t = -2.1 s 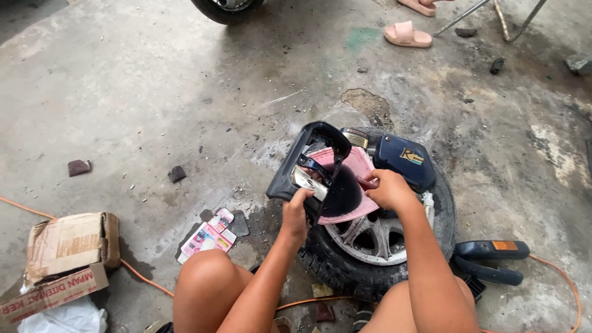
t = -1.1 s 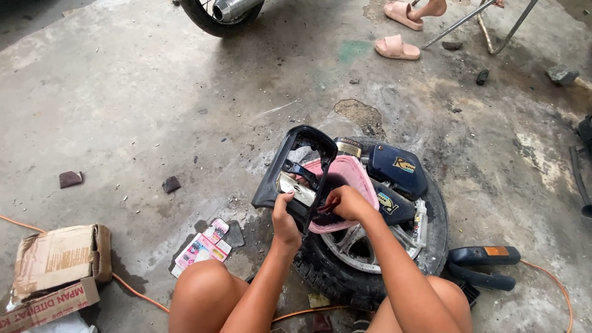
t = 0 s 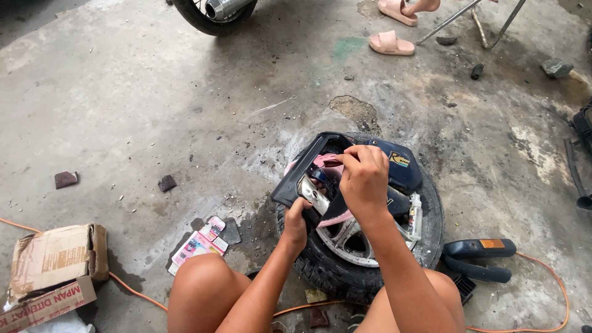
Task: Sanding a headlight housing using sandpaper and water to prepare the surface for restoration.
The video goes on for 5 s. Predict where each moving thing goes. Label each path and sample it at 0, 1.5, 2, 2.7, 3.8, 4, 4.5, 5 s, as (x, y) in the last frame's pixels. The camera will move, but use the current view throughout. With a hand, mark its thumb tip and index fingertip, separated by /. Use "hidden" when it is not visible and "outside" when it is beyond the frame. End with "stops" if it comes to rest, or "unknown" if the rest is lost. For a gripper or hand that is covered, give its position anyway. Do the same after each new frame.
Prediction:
folded dark red sandpaper: (333, 162) (323, 177) (326, 176) (331, 179) (334, 181) stops
left hand: (311, 190)/(311, 194) (302, 193)/(309, 199) (301, 192)/(307, 197) (299, 193)/(305, 193) (304, 195)/(305, 202) (303, 194)/(308, 199) (314, 198)/(317, 204) (316, 188)/(324, 194)
right hand: (347, 161)/(336, 160) (327, 189)/(315, 173) (328, 184)/(318, 172) (329, 180)/(321, 169) (332, 183)/(329, 175) stops

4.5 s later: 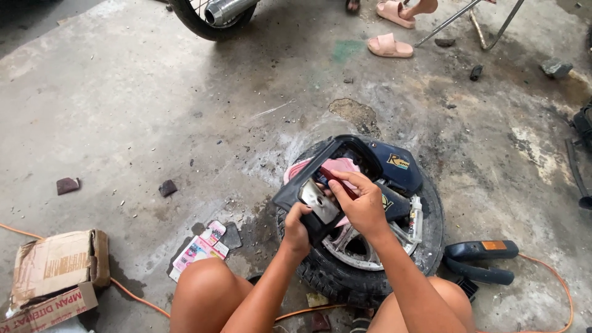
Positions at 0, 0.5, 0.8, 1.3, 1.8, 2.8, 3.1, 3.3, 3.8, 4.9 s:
black plastic headlight housing: (321, 182) (320, 181) (319, 181) (322, 184) (319, 184) (360, 181) (360, 183) (359, 182) (355, 183) (349, 179)
folded dark red sandpaper: (337, 181) (336, 181) (333, 181) (335, 181) (335, 180) (382, 181) (384, 183) (382, 182) (380, 183) (376, 181)
left hand: (312, 199)/(316, 206) (315, 190)/(323, 196) (311, 188)/(319, 193) (312, 200)/(317, 204) (313, 194)/(319, 197) (343, 202)/(357, 188) (343, 205)/(358, 191) (342, 204)/(356, 185) (337, 206)/(350, 198) (329, 203)/(344, 194)
right hand: (328, 183)/(327, 174) (328, 182)/(327, 172) (328, 184)/(326, 174) (329, 184)/(327, 173) (331, 185)/(336, 176) (377, 186)/(379, 176) (382, 188)/(382, 180) (382, 187)/(382, 179) (374, 188)/(377, 177) (371, 185)/(372, 178)

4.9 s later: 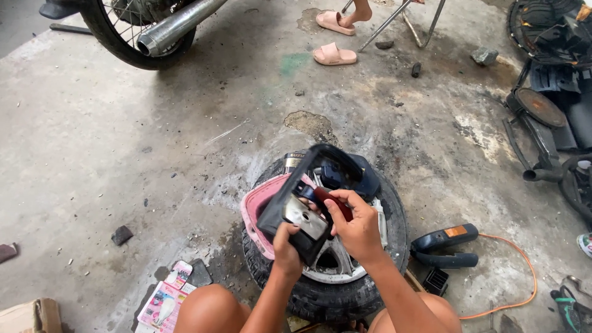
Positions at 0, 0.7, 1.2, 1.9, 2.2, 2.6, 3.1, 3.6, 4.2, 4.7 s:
black plastic headlight housing: (310, 199) (275, 191) (250, 198) (244, 211) (234, 207) (255, 200) (271, 200) (245, 196) (241, 198) (257, 195)
folded dark red sandpaper: (332, 201) (342, 195) (293, 199) (289, 222) (298, 200) (294, 204) (288, 203) (297, 200) (284, 221) (286, 200)
left hand: (293, 227)/(307, 214) (258, 201)/(264, 197) (243, 207)/(253, 198) (216, 221)/(231, 209) (208, 219)/(225, 204) (238, 208)/(253, 199) (268, 215)/(271, 222) (239, 221)/(249, 220) (235, 220)/(242, 219) (257, 220)/(258, 232)
right hand: (327, 206)/(328, 198) (339, 198)/(340, 191) (298, 212)/(295, 201) (289, 230)/(289, 222) (299, 211)/(302, 200) (291, 214)/(290, 199) (287, 209)/(279, 198) (303, 208)/(295, 200) (291, 224)/(286, 222) (286, 207)/(280, 196)

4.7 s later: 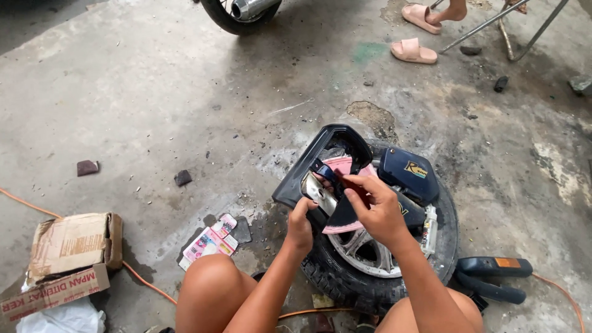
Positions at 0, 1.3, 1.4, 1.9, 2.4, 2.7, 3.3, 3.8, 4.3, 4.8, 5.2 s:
black plastic headlight housing: (322, 173) (328, 180) (329, 179) (332, 176) (334, 175) (337, 180) (329, 176) (335, 181) (336, 185) (333, 185) (328, 179)
left hand: (317, 197)/(316, 208) (315, 208)/(311, 217) (318, 204)/(315, 214) (318, 208)/(313, 216) (321, 211)/(317, 215) (326, 218)/(337, 193) (325, 207)/(329, 197) (336, 203)/(335, 210) (329, 213)/(336, 190) (325, 214)/(333, 189) (317, 205)/(329, 186)
right hand: (348, 191)/(344, 179) (339, 200)/(333, 179) (339, 201)/(333, 180) (349, 201)/(338, 189) (356, 196)/(353, 198) (361, 194)/(357, 201) (356, 187)/(355, 192) (353, 187)/(356, 187) (353, 190)/(357, 190) (351, 191)/(357, 192) (361, 186)/(362, 188)

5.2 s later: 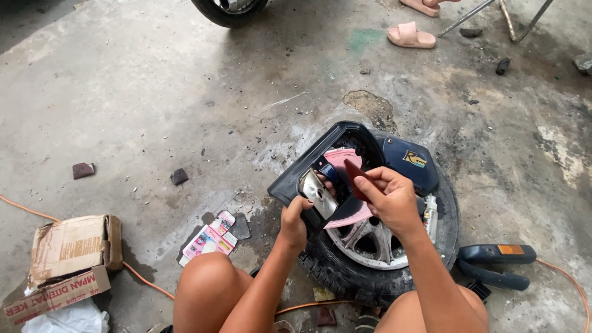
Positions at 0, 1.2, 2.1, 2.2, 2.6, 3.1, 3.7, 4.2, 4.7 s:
black plastic headlight housing: (323, 172) (330, 178) (329, 178) (328, 175) (327, 178) (318, 170) (306, 172) (302, 170) (324, 174)
folded dark red sandpaper: (357, 178) (356, 181) (354, 181) (353, 181) (356, 184) (396, 162) (346, 205) (366, 172) (345, 178)
left hand: (313, 199)/(325, 179) (324, 206)/(332, 184) (326, 206)/(332, 186) (322, 204)/(329, 184) (322, 208)/(329, 185) (297, 204)/(310, 173) (293, 189)/(298, 191) (301, 182)/(306, 184) (320, 202)/(328, 181)
right hand: (358, 178)/(359, 180) (351, 185)/(357, 183) (350, 185)/(355, 184) (350, 185)/(356, 184) (351, 186)/(355, 186) (401, 159)/(400, 164) (351, 206)/(347, 200) (366, 179)/(363, 169) (349, 179)/(340, 161)

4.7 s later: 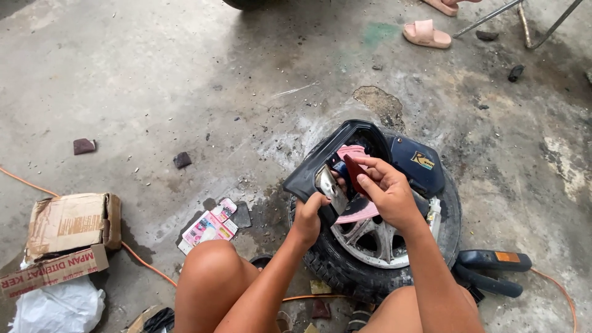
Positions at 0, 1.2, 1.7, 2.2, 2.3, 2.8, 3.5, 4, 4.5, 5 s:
black plastic headlight housing: (336, 168) (330, 174) (330, 172) (332, 173) (331, 173) (331, 171) (330, 170) (332, 173) (326, 161) (316, 161)
folded dark red sandpaper: (356, 174) (347, 176) (345, 180) (345, 179) (344, 178) (348, 180) (350, 179) (343, 177) (377, 171) (334, 193)
left hand: (329, 197)/(339, 176) (323, 200)/(332, 181) (333, 189)/(327, 194) (333, 190)/(330, 192) (332, 188)/(328, 185) (333, 187)/(329, 190) (321, 202)/(333, 183) (334, 205)/(337, 198) (312, 195)/(312, 192) (311, 178)/(300, 168)
right hand: (360, 175)/(353, 156) (346, 182)/(342, 170) (346, 185)/(340, 174) (347, 185)/(341, 175) (347, 187)/(341, 176) (349, 187)/(343, 176) (351, 186)/(346, 174) (356, 189)/(345, 181) (375, 181)/(377, 168) (342, 200)/(343, 196)

